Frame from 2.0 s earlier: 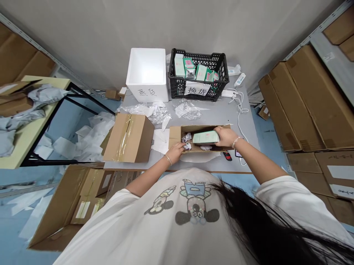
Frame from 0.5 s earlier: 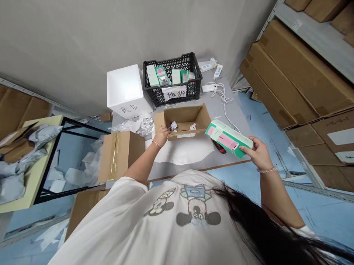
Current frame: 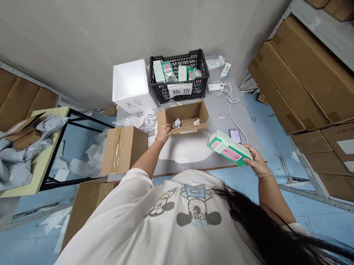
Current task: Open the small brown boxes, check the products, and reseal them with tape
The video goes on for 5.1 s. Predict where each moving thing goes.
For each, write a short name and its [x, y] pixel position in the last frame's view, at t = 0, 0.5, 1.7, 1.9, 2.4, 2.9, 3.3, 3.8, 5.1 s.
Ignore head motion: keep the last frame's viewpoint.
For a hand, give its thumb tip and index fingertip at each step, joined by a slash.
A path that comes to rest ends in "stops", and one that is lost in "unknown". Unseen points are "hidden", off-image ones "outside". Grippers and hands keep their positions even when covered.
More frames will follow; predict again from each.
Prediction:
green and white product box: [230, 149] [196, 147] [191, 147] [192, 149] [189, 149] [186, 146] [188, 147] [187, 147] [189, 151]
left hand: [171, 130]/[172, 131] [165, 133]/[163, 131] [194, 154]/[191, 139] [191, 157]/[196, 144] [180, 144]/[178, 138] [184, 143]/[172, 139] [188, 149]/[176, 137] [186, 151]/[178, 139] [190, 158]/[186, 148]
right hand: [241, 158]/[240, 147] [199, 153]/[200, 142] [189, 158]/[193, 143] [193, 159]/[194, 143] [189, 155]/[193, 145] [194, 145]/[194, 146] [198, 147]/[196, 151] [191, 152]/[190, 148] unknown

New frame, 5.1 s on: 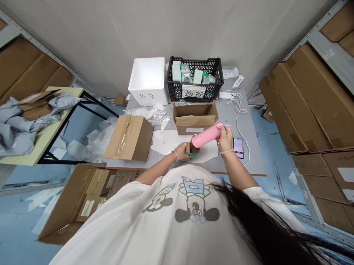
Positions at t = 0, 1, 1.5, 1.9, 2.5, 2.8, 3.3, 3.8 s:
pink bottle: hidden [197, 142] [192, 149] [190, 146] [190, 148] hidden hidden hidden
left hand: [192, 158]/[191, 147] [193, 156]/[189, 145] [193, 156]/[191, 145] [192, 157]/[190, 145] [191, 158]/[186, 145] [189, 160]/[188, 153] [189, 161]/[185, 153] [187, 158]/[186, 157]

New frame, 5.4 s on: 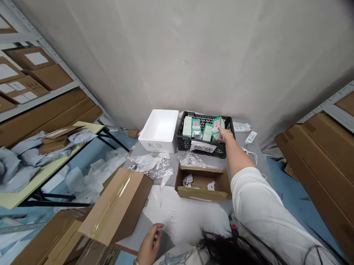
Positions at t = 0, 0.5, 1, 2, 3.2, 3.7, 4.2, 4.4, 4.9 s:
small brown cardboard box: [202, 184] [202, 184] [201, 182] [207, 233] [198, 217] [200, 217] [204, 219] [205, 219] [210, 224]
red and black utility knife: hidden hidden hidden hidden [235, 236] [231, 231] [230, 230] [231, 230] [237, 229]
left hand: [162, 233]/[165, 228] [165, 212]/[165, 206] [185, 197]/[183, 191] [180, 235]/[178, 214] [162, 209]/[165, 210] [178, 222]/[180, 223] stops

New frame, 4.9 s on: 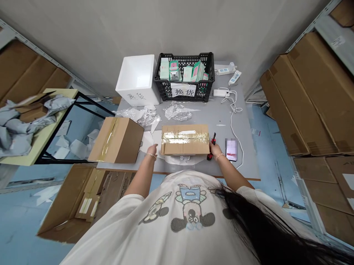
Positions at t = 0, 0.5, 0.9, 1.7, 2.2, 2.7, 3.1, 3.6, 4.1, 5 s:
red and black utility knife: [212, 147] [217, 146] [218, 148] [216, 146] [221, 151] [220, 154] [218, 155] [218, 158] [216, 160] [216, 162]
right hand: [207, 141]/[208, 144] [214, 137]/[213, 139] [211, 138]/[211, 141] [211, 137]/[210, 140] [212, 142]/[213, 146] [210, 145]/[211, 148] [208, 146]/[209, 150] [209, 150]/[210, 152] [209, 152]/[210, 155] [212, 152]/[210, 155]

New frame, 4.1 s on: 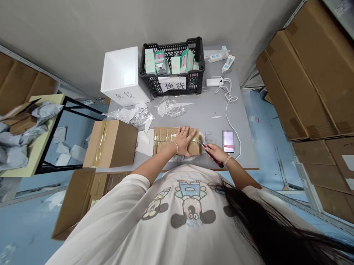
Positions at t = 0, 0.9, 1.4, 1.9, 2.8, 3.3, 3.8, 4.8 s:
red and black utility knife: [212, 155] [211, 157] [199, 155] [196, 146] [177, 139] [179, 138] [186, 136] [181, 158]
left hand: [192, 157]/[195, 130] [154, 131]/[151, 125] [155, 142]/[162, 146] [158, 143]/[158, 143] [167, 156]/[161, 135] [167, 156]/[161, 135] [168, 156]/[162, 136] [164, 146]/[159, 135]
right hand: [204, 148]/[205, 150] [206, 148]/[205, 150] [195, 148]/[195, 149] [192, 138]/[192, 138] [167, 144]/[171, 143] [169, 143]/[172, 142] [177, 140]/[178, 141] [179, 152]/[179, 152]

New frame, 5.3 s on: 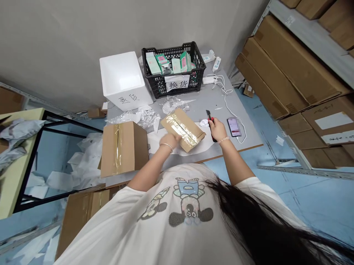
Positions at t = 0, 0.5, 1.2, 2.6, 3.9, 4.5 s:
red and black utility knife: [212, 127] [210, 134] [215, 134] [216, 131] hidden [218, 136]
left hand: [181, 135]/[176, 139] [175, 133]/[164, 131] [196, 140]/[186, 126] stops

